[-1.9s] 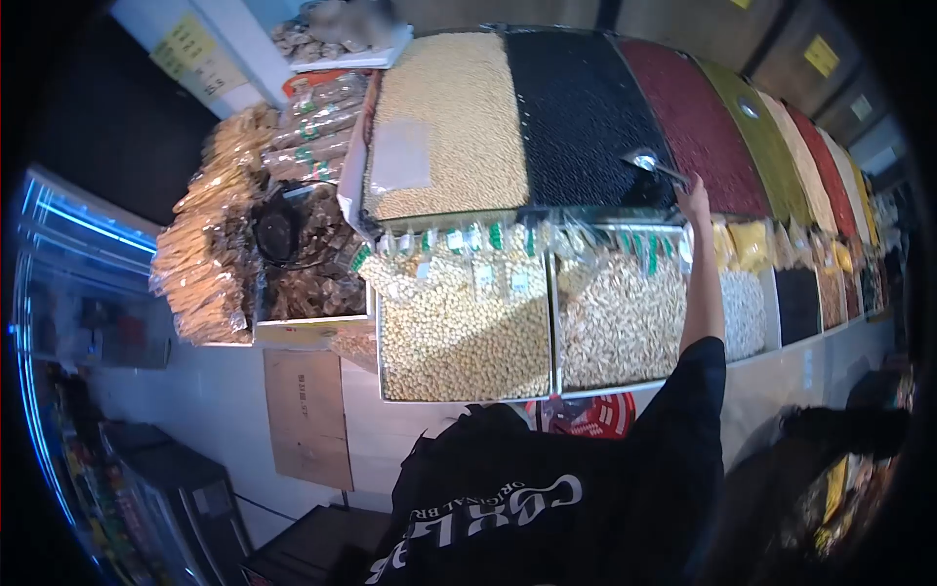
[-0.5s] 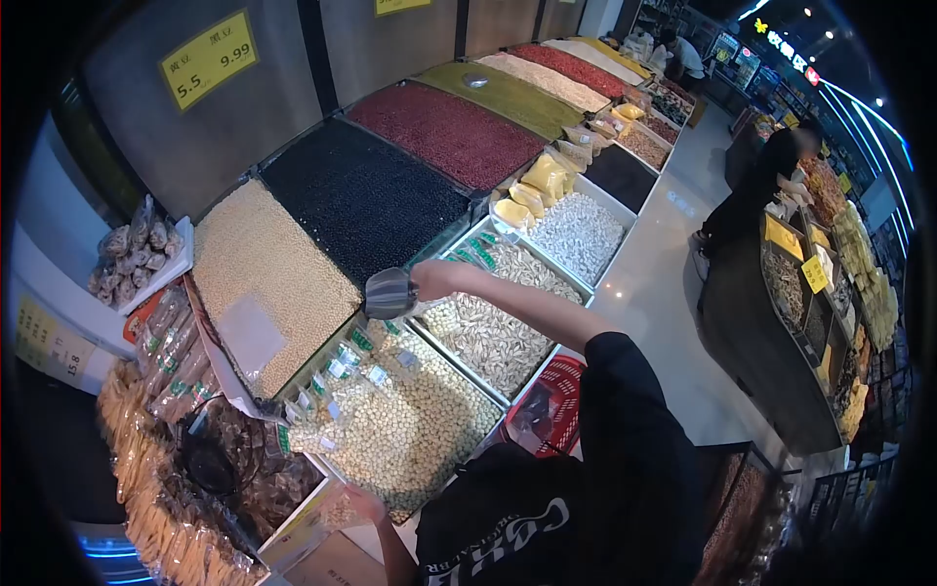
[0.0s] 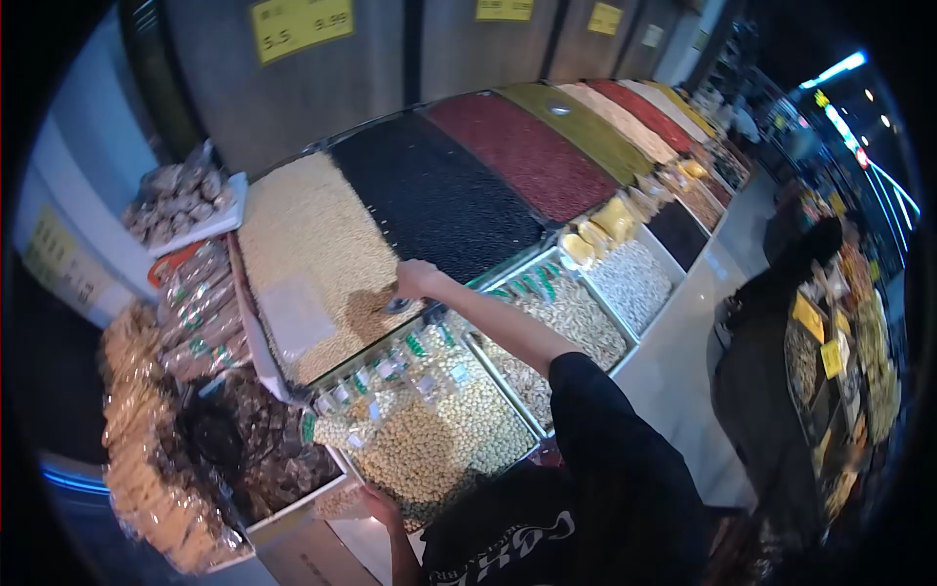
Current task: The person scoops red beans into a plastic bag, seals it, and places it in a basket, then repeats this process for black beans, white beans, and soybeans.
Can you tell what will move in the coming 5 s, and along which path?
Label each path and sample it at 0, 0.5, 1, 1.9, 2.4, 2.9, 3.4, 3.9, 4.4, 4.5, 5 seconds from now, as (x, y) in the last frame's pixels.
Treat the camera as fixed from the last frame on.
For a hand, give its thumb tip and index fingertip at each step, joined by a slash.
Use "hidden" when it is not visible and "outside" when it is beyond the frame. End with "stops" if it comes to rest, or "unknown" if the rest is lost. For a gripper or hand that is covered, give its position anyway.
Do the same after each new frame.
metal scoop: (389, 305) (387, 300) (390, 302) (364, 278) (363, 275) (366, 238) (347, 241) (367, 270) (368, 233) (356, 231) (357, 222)
clear zip bag for soybeans: (296, 315) (296, 315) (296, 315) (296, 315) (296, 315) (301, 292) (317, 280) (310, 283) (309, 282) (311, 282) (304, 290)
left hand: (365, 486)/(368, 489) (364, 483)/(369, 485) (365, 482)/(370, 485) (336, 466)/(341, 469) (271, 286)/(271, 269) (302, 264)/(305, 263) (320, 265)/(323, 263) (289, 281)/(295, 278) (290, 282)/(290, 283) (295, 281)/(294, 281) (286, 286)/(284, 284)
right hand: (401, 295)/(409, 291) (383, 308)/(398, 303) (384, 308)/(401, 306) (388, 298)/(405, 304) (392, 291)/(409, 297) (403, 233)/(419, 245) (362, 222)/(385, 212) (379, 256)/(398, 248) (401, 215)/(418, 223) (389, 206)/(410, 214) (372, 207)/(385, 202)

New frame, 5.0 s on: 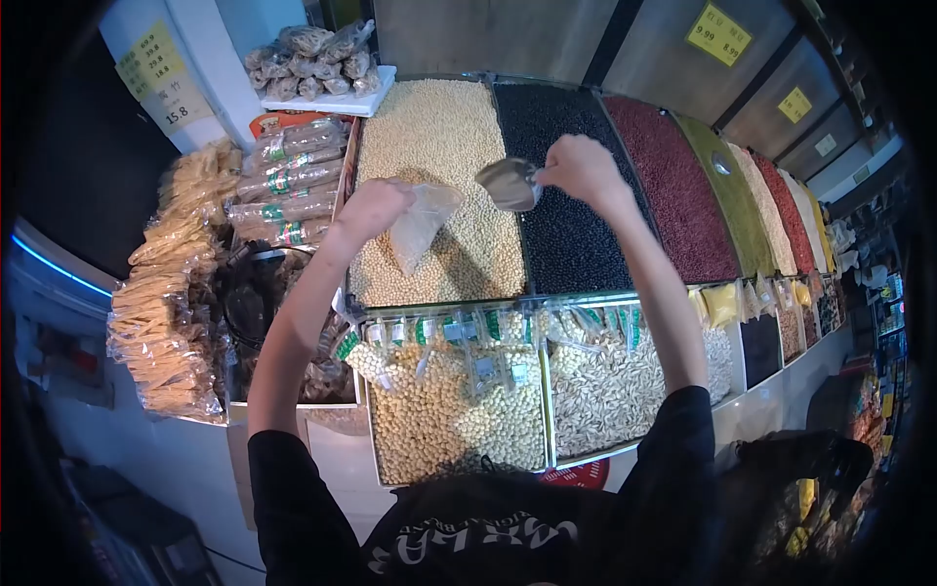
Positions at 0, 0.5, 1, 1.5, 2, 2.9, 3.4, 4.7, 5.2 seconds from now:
metal scoop: (509, 183) (494, 221) (482, 251) stops
clear zip bag for soybeans: (419, 223) (440, 318) (461, 427) (447, 432) (471, 441) (464, 431) (457, 429) (442, 423) (453, 427)
left hand: (402, 209)/(401, 206) (443, 327)/(428, 313) (442, 455)/(435, 448) (419, 451)/(419, 439) (480, 463)/(478, 459) (460, 457)/(460, 451) (450, 457)/(448, 452) (434, 457)/(431, 452) (441, 470)/(436, 466)
right hand: (538, 181)/(553, 183) (473, 310)/(465, 293) (516, 444)/(516, 440) (488, 449)/(491, 438) (485, 458)/(494, 446) (475, 456)/(482, 440) (465, 457)/(467, 435) (447, 458)/(446, 442) (458, 461)/(459, 448)

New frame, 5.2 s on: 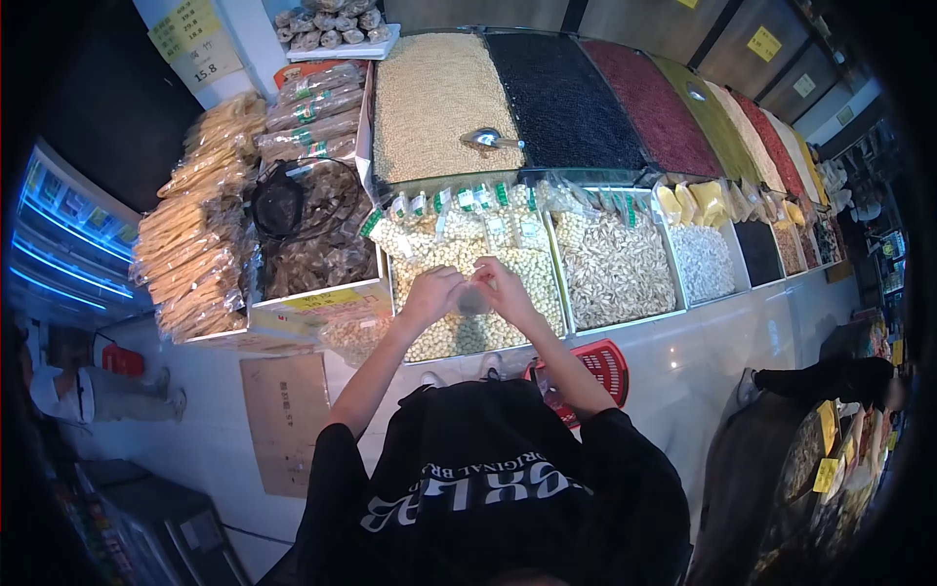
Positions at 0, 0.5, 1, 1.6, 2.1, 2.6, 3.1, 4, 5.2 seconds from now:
clear zip bag for soybeans: (471, 297) (451, 276) (429, 277) (545, 323) (593, 408) (397, 397) stops
red wheeled shopping basket: (583, 381) (583, 381) (583, 381) (583, 381) (583, 381) (617, 385) (604, 402) (542, 440) (514, 441)
left hand: (463, 288)/(459, 286) (435, 255)/(435, 258) (420, 289)/(410, 265) (501, 345)/(524, 325) (453, 396)/(452, 393) (562, 412)/(579, 395) (543, 451)/(543, 450) (626, 505)/(616, 500) (625, 481)/(616, 481)
right hand: (480, 284)/(479, 265) (472, 300)/(478, 253) (441, 281)/(447, 276) (536, 324)/(527, 338) (608, 411)/(610, 414) (563, 424)/(563, 419) (541, 458)/(543, 452) (626, 507)/(623, 501) (627, 481)/(622, 477)

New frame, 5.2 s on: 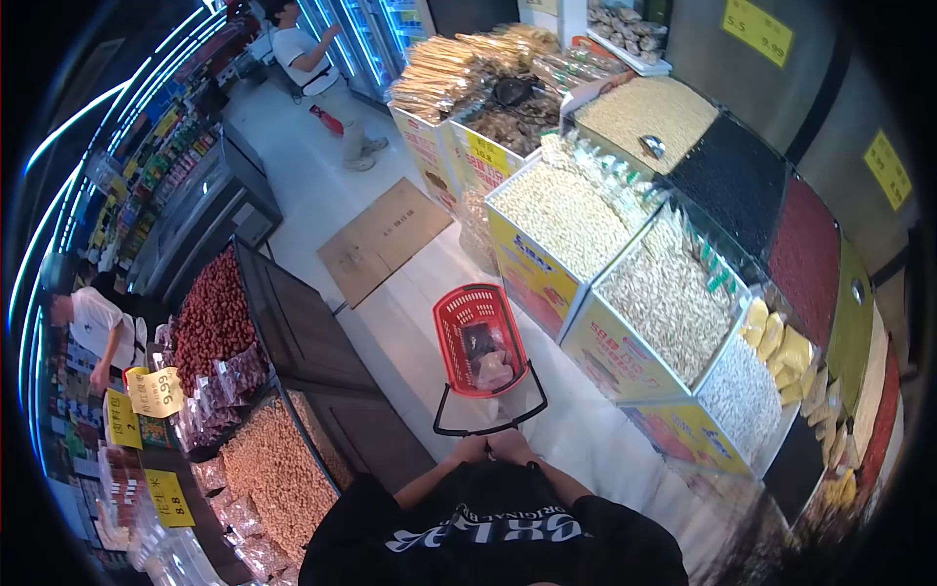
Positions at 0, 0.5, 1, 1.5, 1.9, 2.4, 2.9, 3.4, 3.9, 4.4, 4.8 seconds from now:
clear zip bag for soybeans: (492, 369) (492, 369) (492, 369) (492, 369) (492, 369) (492, 369) (492, 369) (492, 369) (492, 369) (492, 369) (473, 303)
red wheeled shopping basket: (479, 340) (456, 293) (438, 260) (429, 246) (431, 244) (437, 245) (436, 251) stops
left hand: (490, 452)/(487, 446) (451, 377)/(453, 374) (453, 315)/(455, 315) (449, 257)/(449, 260) (462, 236)/(462, 236) (458, 236)/(460, 233) (454, 221)/(455, 219) (446, 236)/(447, 241) (428, 282)/(427, 288) (460, 278)/(458, 283) (463, 290)/(465, 297)
right hand: (491, 453)/(493, 444) (459, 371)/(460, 370) (458, 304)/(461, 306) (455, 250)/(455, 251) (463, 233)/(463, 232) (476, 218)/(470, 209) (488, 205)/(485, 197) (477, 194)/(479, 184) (475, 199)/(472, 194) (477, 209)/(475, 208) (475, 213)/(477, 217)

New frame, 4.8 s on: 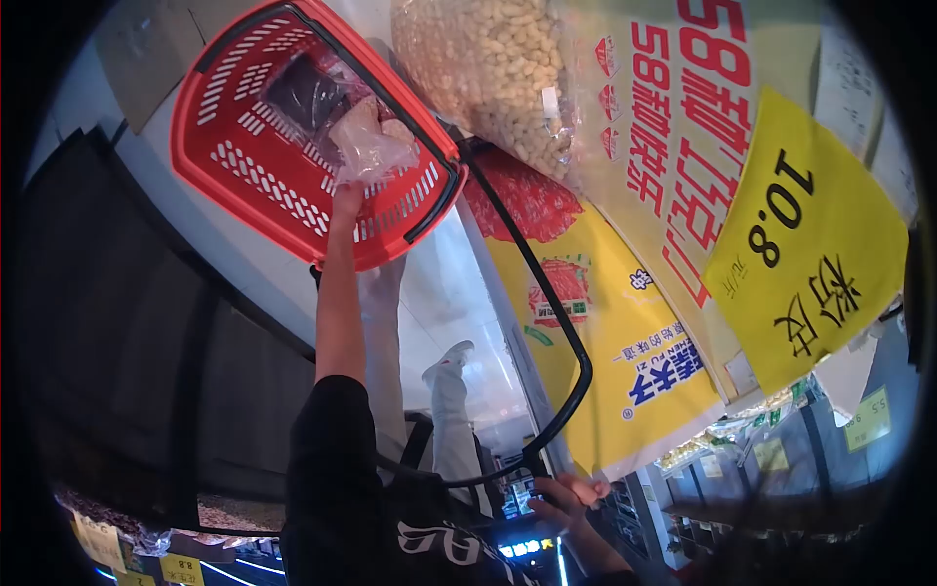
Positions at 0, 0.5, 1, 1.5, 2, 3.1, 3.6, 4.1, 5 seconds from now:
clear zip bag for soybeans: (370, 146) (382, 199) outside (642, 582) (691, 558) (668, 510) (665, 507) (657, 501) (715, 503)
left hand: (360, 178)/(360, 187) (348, 233)/(355, 243) outside outside (667, 582)/(683, 569) (675, 524)/(669, 519) (678, 522)/(671, 520) (678, 518)/(670, 522) (674, 512)/(704, 495)
right hand: (528, 517)/(526, 500) (540, 511)/(538, 503) outside outside outside/(672, 565) (660, 539)/(663, 526) (667, 535)/(665, 523) (674, 519)/(665, 513) (697, 567)/(691, 571)

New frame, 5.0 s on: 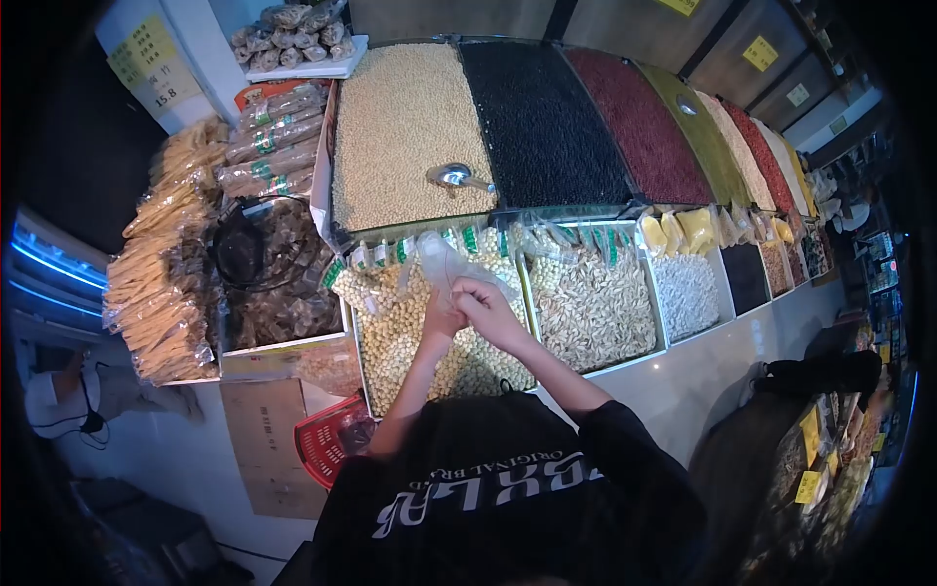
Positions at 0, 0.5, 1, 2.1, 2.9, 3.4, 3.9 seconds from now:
clear zip bag for soybeans: (444, 271) (424, 203) (416, 182) (371, 171) stops
red wheeled shopping basket: (335, 439) (335, 439) (335, 439) (346, 444) (444, 456) (461, 480) (441, 452)
left hand: (473, 310)/(457, 276) (419, 210)/(424, 207) (391, 188)/(392, 187) (400, 454)/(396, 453) (540, 467)/(532, 472) (549, 481)/(547, 481) (459, 467)/(457, 469)
right hand: (460, 294)/(459, 305) (441, 222)/(445, 226) (443, 179)/(444, 190) (481, 407)/(481, 403) (631, 399)/(627, 397) (491, 434)/(475, 438) (456, 419)/(447, 428)

